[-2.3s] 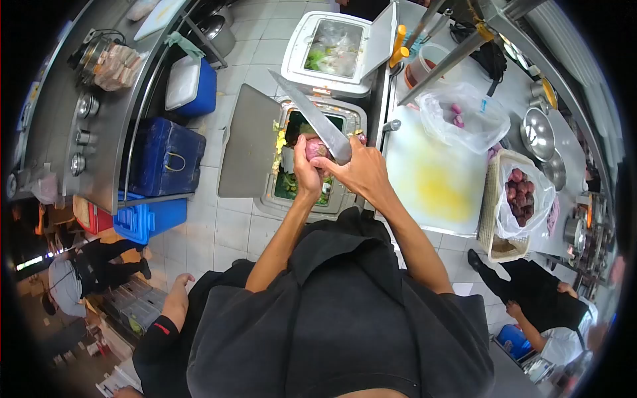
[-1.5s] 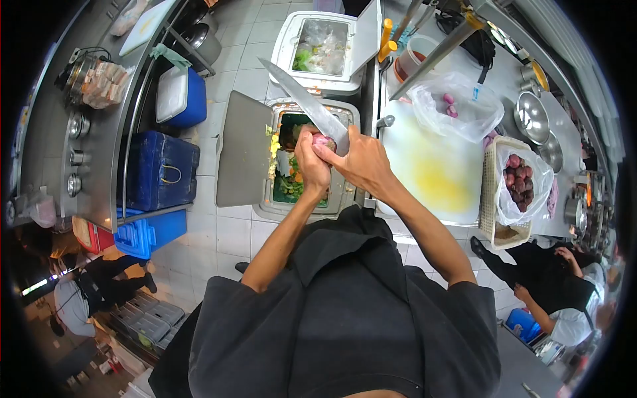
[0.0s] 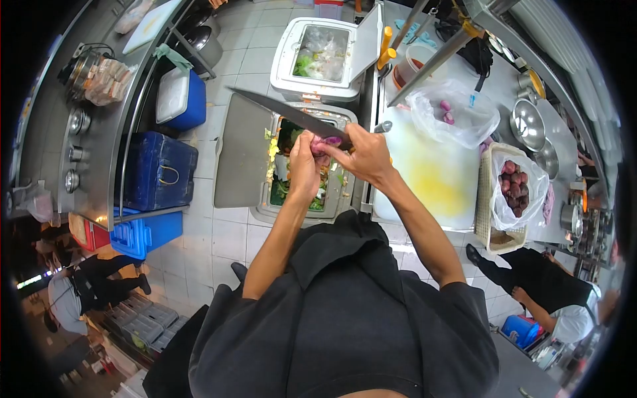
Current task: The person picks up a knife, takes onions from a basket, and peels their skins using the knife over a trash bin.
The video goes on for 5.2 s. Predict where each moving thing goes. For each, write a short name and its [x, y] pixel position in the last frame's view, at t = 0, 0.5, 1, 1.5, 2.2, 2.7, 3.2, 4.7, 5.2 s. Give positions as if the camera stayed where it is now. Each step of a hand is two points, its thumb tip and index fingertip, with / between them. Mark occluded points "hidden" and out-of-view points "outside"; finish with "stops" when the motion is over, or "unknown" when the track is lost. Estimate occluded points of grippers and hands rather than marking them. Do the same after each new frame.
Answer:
large knife with yellow handle: [313, 124] [326, 125] [326, 124] [323, 127] [324, 119] [315, 118] [322, 105] [330, 116] [332, 122]
red onion: [320, 145] [308, 136] [306, 152] [312, 145] [320, 140] [320, 140] [314, 136] [287, 141] [302, 138]
left hand: [307, 126]/[317, 133] [286, 123]/[311, 125] [294, 133]/[315, 141] [293, 133]/[309, 132] [305, 120]/[322, 125] [313, 119]/[326, 128] [304, 110]/[320, 119] [269, 133]/[300, 128] [285, 138]/[296, 119]
right hand: [322, 146]/[348, 138] [326, 162]/[349, 156] [315, 157]/[350, 144] [311, 156]/[351, 146] [316, 148]/[352, 139] [317, 145]/[343, 139] [318, 129]/[341, 127] [307, 148]/[318, 127] [335, 136]/[333, 147]

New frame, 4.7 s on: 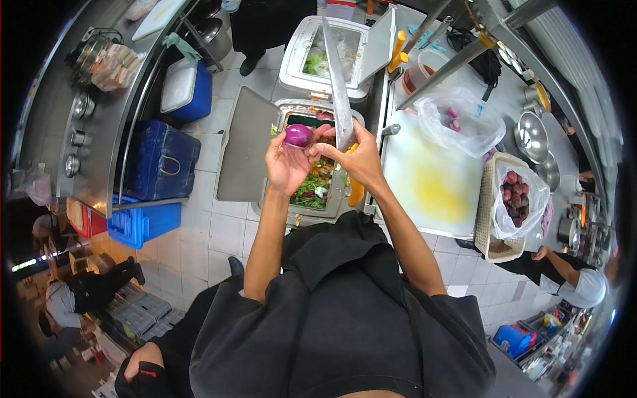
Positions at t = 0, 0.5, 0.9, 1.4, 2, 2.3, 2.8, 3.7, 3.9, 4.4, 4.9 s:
large knife with yellow handle: [342, 114] [344, 121] [344, 121] [348, 116] [352, 113] [351, 112] [349, 118] [352, 113] [351, 111] [355, 116] [358, 110]
red onion: [298, 136] [314, 134] [323, 138] [325, 137] [327, 136] [327, 136] [325, 136] [328, 135] [328, 135] [322, 133] [330, 139]
left hand: [280, 128]/[312, 125] [296, 134]/[308, 115] [306, 135]/[319, 118] [312, 136]/[321, 116] [313, 136]/[322, 116] [315, 137]/[323, 116] [316, 139]/[317, 117] [316, 138]/[320, 114] [315, 137]/[320, 114] [319, 137]/[315, 113] [308, 135]/[322, 117]
right hand: [318, 145]/[330, 125] [346, 135]/[343, 146] [346, 136]/[342, 143] [350, 133]/[348, 140] [353, 130]/[350, 136] [351, 132]/[351, 137] [346, 142]/[353, 142] [339, 142]/[352, 136] [342, 137]/[351, 136] [340, 147]/[351, 134] [346, 137]/[357, 129]

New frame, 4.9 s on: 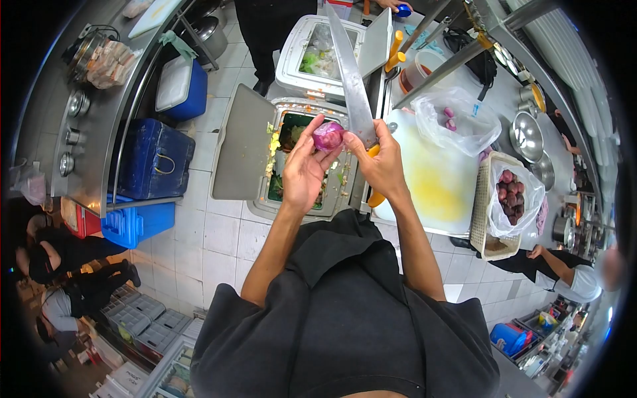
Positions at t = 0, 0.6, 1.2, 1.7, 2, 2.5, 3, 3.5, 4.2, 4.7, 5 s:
large knife with yellow handle: [358, 107] [373, 110] [335, 148] [328, 166] [333, 174] [417, 172] [390, 189] [370, 152] [355, 126] [335, 143] [338, 140]
red onion: [328, 136] [303, 132] [316, 144] [447, 120] [447, 115] [443, 106] stops
red onion: hidden hidden hidden hidden hidden [515, 191] [447, 140] [347, 153] [339, 150] [329, 163] [331, 160]
left hand: [308, 132]/[321, 114] [282, 130]/[309, 120] [331, 153]/[308, 122] [463, 134]/[464, 115] [465, 134]/[467, 119] [514, 210]/[518, 194] [450, 120]/[451, 138] [338, 147]/[340, 138] [328, 147]/[326, 141] [320, 161]/[320, 158] [301, 157]/[295, 146]
right hand: [346, 134]/[356, 127] [359, 129]/[370, 130] [324, 167]/[343, 149] [321, 184]/[329, 162] [327, 174]/[334, 171] [421, 195]/[414, 173] [390, 195]/[391, 181] [346, 164]/[363, 142] [337, 154]/[344, 139] [333, 169]/[343, 149] [334, 168]/[345, 149]

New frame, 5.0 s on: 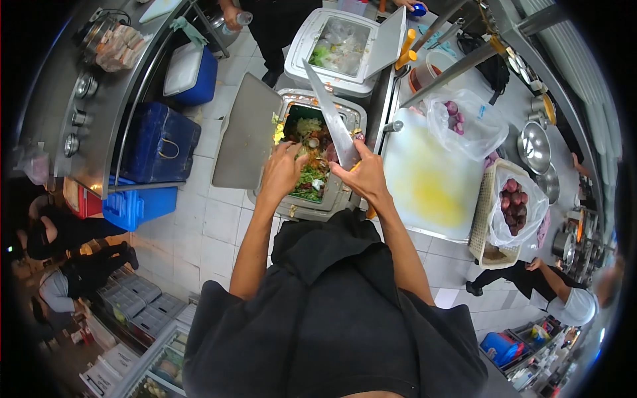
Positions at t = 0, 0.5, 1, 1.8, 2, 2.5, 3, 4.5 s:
large knife with yellow handle: [340, 135] [346, 135] [343, 140] [338, 135] [336, 131] [320, 134] [343, 126] [328, 130]
red onion: [332, 154] [315, 157] [325, 152] [337, 160] [336, 155] [318, 151] [308, 155] [329, 154]
left hand: [302, 150]/[297, 138] [301, 139]/[325, 148] [318, 143]/[325, 137] [335, 137]/[347, 150] [323, 133]/[341, 150] [293, 128]/[314, 125] [291, 137]/[309, 138] [312, 131]/[330, 140]
right hand: [334, 163]/[347, 144] [325, 158]/[356, 152] [322, 161]/[359, 159] [335, 161]/[361, 155] [335, 158]/[363, 151] [323, 156]/[346, 151] [347, 139]/[345, 149] [326, 163]/[357, 153]

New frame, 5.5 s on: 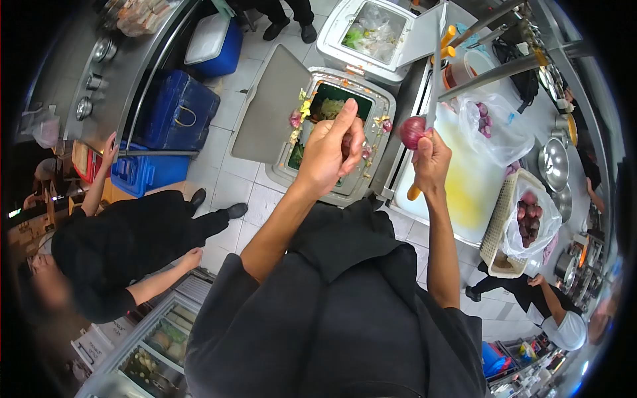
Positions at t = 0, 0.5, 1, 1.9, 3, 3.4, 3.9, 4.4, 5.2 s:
large knife with yellow handle: [431, 111] [444, 119] [391, 102] [375, 102] [405, 101] [414, 100] [413, 106] [411, 105] [401, 109]
red onion: [414, 132] [422, 138] [385, 130] [360, 116] [358, 121] [366, 115] [368, 123] [365, 126] [372, 138]
left hand: [345, 96]/[347, 146] [370, 96]/[345, 165] [368, 98]/[387, 110] [341, 93]/[357, 96] [342, 110]/[363, 100] [340, 94]/[377, 102] [341, 101]/[371, 104] [335, 99]/[366, 108] [367, 108]/[377, 123]
right hand: [420, 134]/[413, 139] [435, 143]/[421, 147] [378, 133]/[385, 137] [364, 126]/[393, 131] [398, 126]/[396, 133] [399, 129]/[399, 132] [396, 129]/[401, 126] [397, 130]/[403, 134] [399, 130]/[404, 140]

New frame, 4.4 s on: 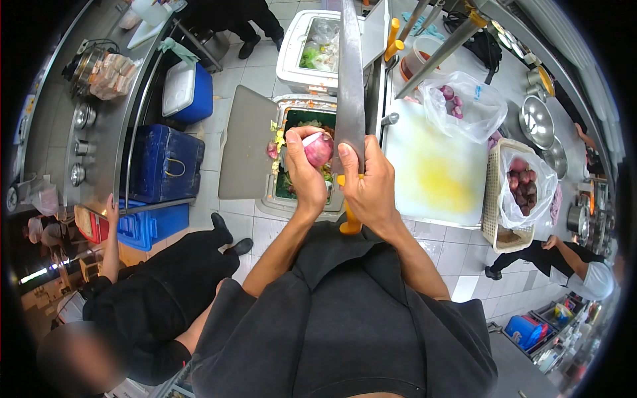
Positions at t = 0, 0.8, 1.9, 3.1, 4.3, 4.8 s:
large knife with yellow handle: [350, 117] [343, 125] [336, 124] [331, 131] [329, 130] [350, 119]
left hand: [281, 133]/[315, 131] [306, 136]/[327, 143] [265, 128]/[316, 138] [258, 142]/[330, 129] [262, 130]/[333, 120] [263, 121]/[332, 126]
right hand: [343, 146]/[351, 147] [344, 145]/[354, 153] [317, 169]/[344, 151] [318, 174]/[350, 154] [333, 159]/[352, 153] [335, 165]/[362, 149]

